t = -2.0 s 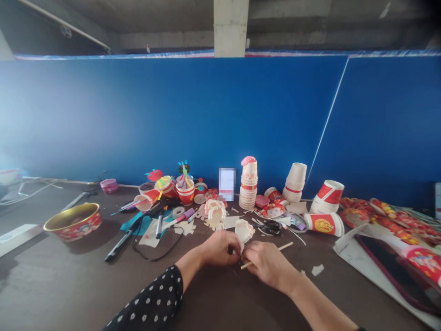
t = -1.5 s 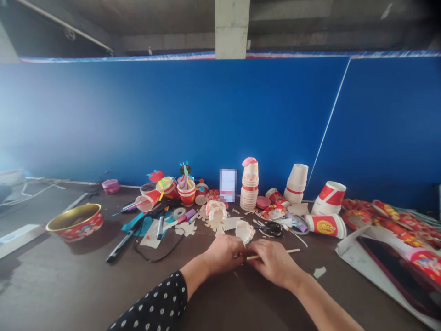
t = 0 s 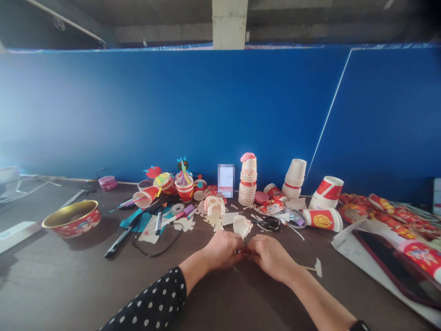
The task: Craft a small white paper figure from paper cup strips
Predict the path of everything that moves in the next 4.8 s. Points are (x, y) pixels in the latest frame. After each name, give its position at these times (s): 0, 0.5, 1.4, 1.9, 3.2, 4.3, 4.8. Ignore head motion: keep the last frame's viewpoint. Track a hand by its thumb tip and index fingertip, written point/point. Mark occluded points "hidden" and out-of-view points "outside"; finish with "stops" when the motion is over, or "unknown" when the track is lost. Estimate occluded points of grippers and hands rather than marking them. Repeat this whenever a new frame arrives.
left hand: (242, 257)/(242, 256) (240, 254)/(242, 256) (239, 250)/(243, 254) (240, 253)/(243, 255) (239, 253)/(241, 257) (239, 253)/(242, 253) (241, 257)/(244, 246)

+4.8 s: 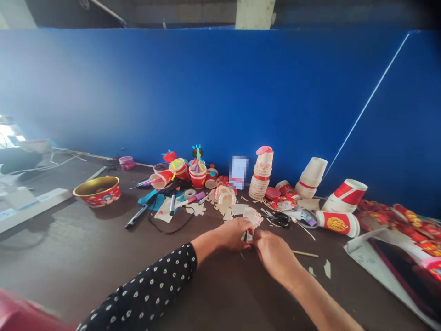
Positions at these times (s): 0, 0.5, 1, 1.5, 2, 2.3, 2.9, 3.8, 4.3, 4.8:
left hand: (248, 247)/(252, 237) (249, 241)/(251, 241) (247, 243)/(249, 244) (246, 244)/(249, 247) stops

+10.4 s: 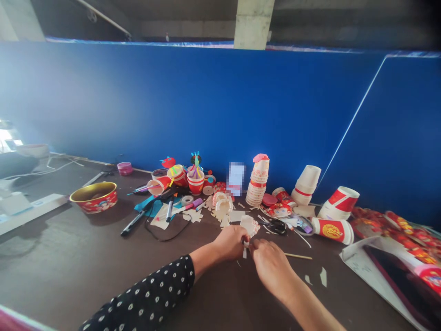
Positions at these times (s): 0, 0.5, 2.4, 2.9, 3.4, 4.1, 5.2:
thin wooden stick: (278, 253) (278, 252) (278, 248) (277, 247) (276, 245) (275, 243) (275, 242)

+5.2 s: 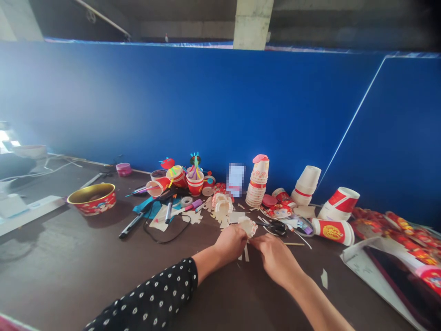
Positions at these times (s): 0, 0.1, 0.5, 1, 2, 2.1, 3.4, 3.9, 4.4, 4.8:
right hand: (264, 248)/(248, 244) (262, 248)/(248, 246) (260, 248)/(248, 250) (256, 243)/(253, 251) (256, 244)/(253, 248) (257, 245)/(254, 248) (263, 247)/(263, 251) (259, 242)/(256, 252) (258, 239)/(253, 248) (259, 241)/(253, 246)

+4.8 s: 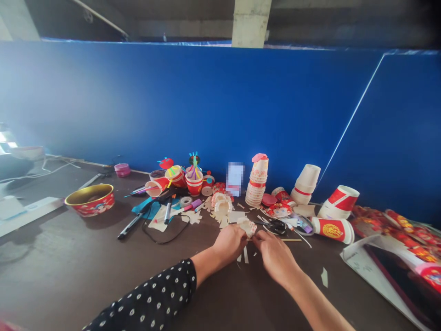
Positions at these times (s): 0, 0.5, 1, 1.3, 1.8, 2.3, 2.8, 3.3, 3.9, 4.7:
thin wooden stick: (274, 240) (273, 239) (274, 238) (274, 238) (274, 238) (276, 240) (287, 242) (279, 262) (281, 251) (280, 251)
left hand: (245, 240)/(245, 246) (247, 240)/(245, 242) (245, 242)/(243, 245) (247, 235)/(246, 238) (246, 236)/(247, 238) (244, 238)/(244, 242) (245, 238)/(243, 245) (245, 237)/(244, 245) (246, 238)/(245, 243) (248, 269)/(249, 254)
right hand: (259, 241)/(253, 245) (261, 243)/(252, 245) (260, 244)/(251, 243) (260, 243)/(252, 243) (262, 243)/(250, 244) (256, 235)/(252, 241) (272, 236)/(268, 245) (267, 263)/(262, 268) (266, 251)/(261, 256) (266, 249)/(261, 255)

